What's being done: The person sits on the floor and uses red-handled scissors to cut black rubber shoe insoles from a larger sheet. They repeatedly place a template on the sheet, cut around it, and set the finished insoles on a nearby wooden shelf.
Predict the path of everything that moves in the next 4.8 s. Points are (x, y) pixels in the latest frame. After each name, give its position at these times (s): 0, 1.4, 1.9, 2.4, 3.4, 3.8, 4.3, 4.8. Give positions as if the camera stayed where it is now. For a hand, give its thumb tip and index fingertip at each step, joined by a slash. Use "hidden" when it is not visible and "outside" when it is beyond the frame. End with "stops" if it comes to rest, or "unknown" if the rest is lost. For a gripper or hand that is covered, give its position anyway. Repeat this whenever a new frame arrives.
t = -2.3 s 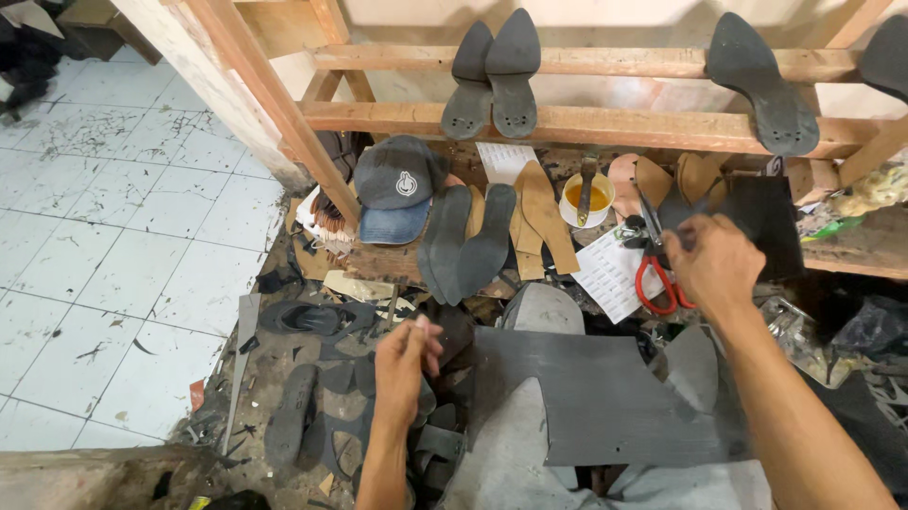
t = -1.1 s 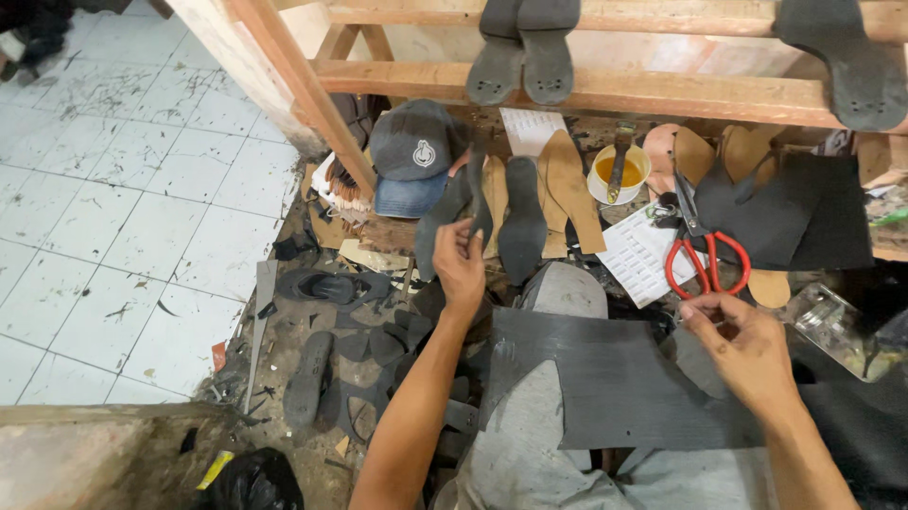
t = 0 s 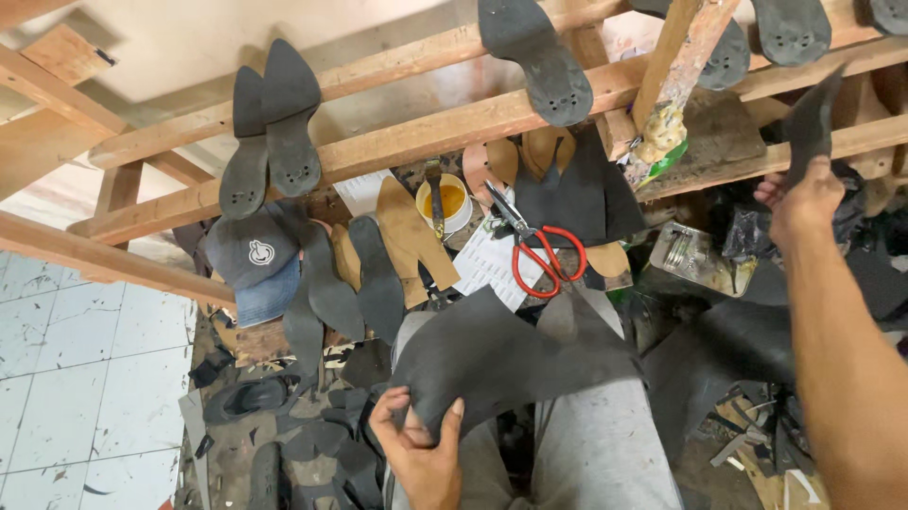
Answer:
large black rubber sheet: (504, 354) (522, 314) (522, 310) (522, 305) (524, 312) stops
dark gray sole template: (810, 127) (521, 405) (517, 411) (517, 418) stops
left hand: (458, 405)/(412, 393) (469, 342)/(489, 339) (470, 344)/(490, 329) (469, 346)/(485, 324) (466, 351)/(480, 335) (471, 352)/(484, 337) (468, 353)/(479, 339) (476, 348)/(500, 343)
right hand: (823, 147)/(800, 148) (528, 425)/(516, 416) (524, 436)/(515, 432) (522, 436)/(511, 434) stops

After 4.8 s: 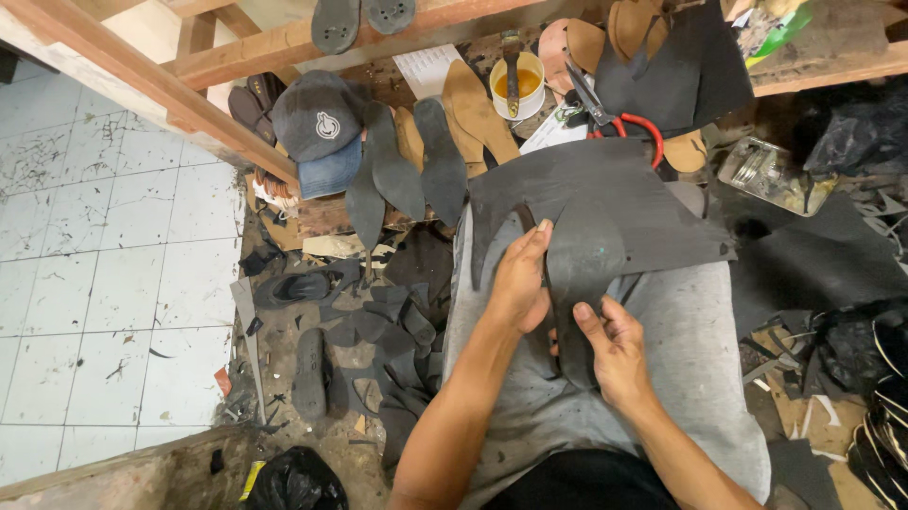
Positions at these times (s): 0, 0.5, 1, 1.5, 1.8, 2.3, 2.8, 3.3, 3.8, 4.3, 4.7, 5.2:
red-handled scissors: (607, 119) (607, 119) (607, 119) (607, 119) (607, 119) (602, 122) (628, 97) (684, 403) (656, 388) (638, 375) (616, 372) (626, 342)
large black rubber sheet: (599, 195) (592, 199) (593, 198) (597, 198) (594, 197) (580, 203) (581, 208) (591, 209) (609, 222) (604, 215) (598, 209) (602, 222)
dark gray sole template: (583, 288) (580, 289) (577, 285) (582, 283) (565, 274) (557, 290) (561, 296) (588, 302) (608, 315) (591, 305) (572, 300) (565, 308)
left hand: (543, 226)/(565, 226) (541, 224)/(558, 221) (537, 226)/(555, 223) (576, 249)/(580, 231) (570, 255)/(574, 246) (552, 249)/(553, 243) (551, 250)/(550, 239) (567, 239)/(564, 232) (595, 262)/(586, 278) (584, 255)/(580, 262) (573, 242)/(562, 252) (580, 259)/(583, 245)
right hand: (580, 307)/(567, 308) (581, 305)/(567, 310) (577, 303)/(565, 305) (604, 283)/(599, 275) (580, 278)/(575, 290) (609, 150)/(626, 119) (648, 115)/(665, 96) (678, 389)/(660, 409) (646, 375)/(637, 395) (639, 357)/(613, 385) (622, 363)/(605, 399) (624, 333)/(612, 366)

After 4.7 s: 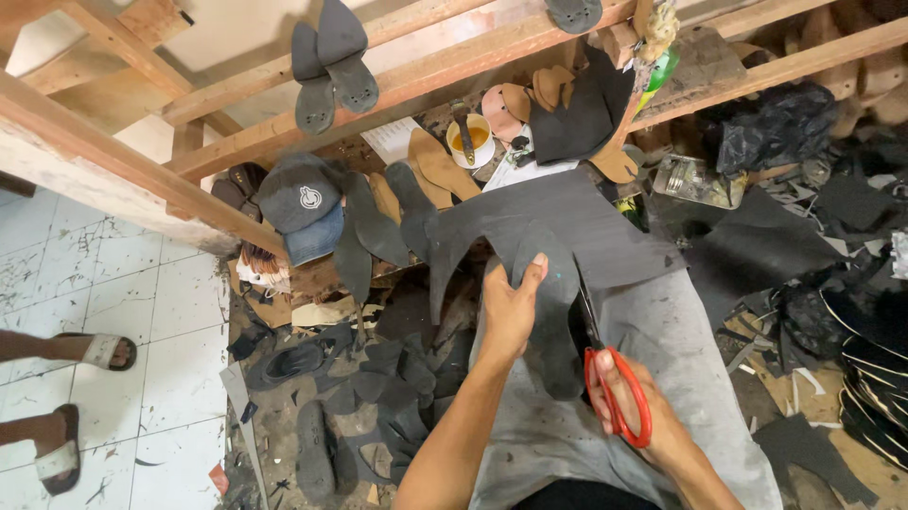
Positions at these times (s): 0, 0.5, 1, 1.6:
red-handled scissors: (603, 363) (605, 335) (585, 301) (619, 304)
dark gray sole template: (552, 309) (547, 316) (521, 301) (502, 291)
left hand: (541, 257)/(534, 269) (550, 270)/(550, 259) (533, 266)/(531, 254) (514, 272)/(513, 248)
right hand: (606, 353)/(600, 392) (602, 327)/(600, 361) (583, 289)/(584, 330) (611, 295)/(640, 337)

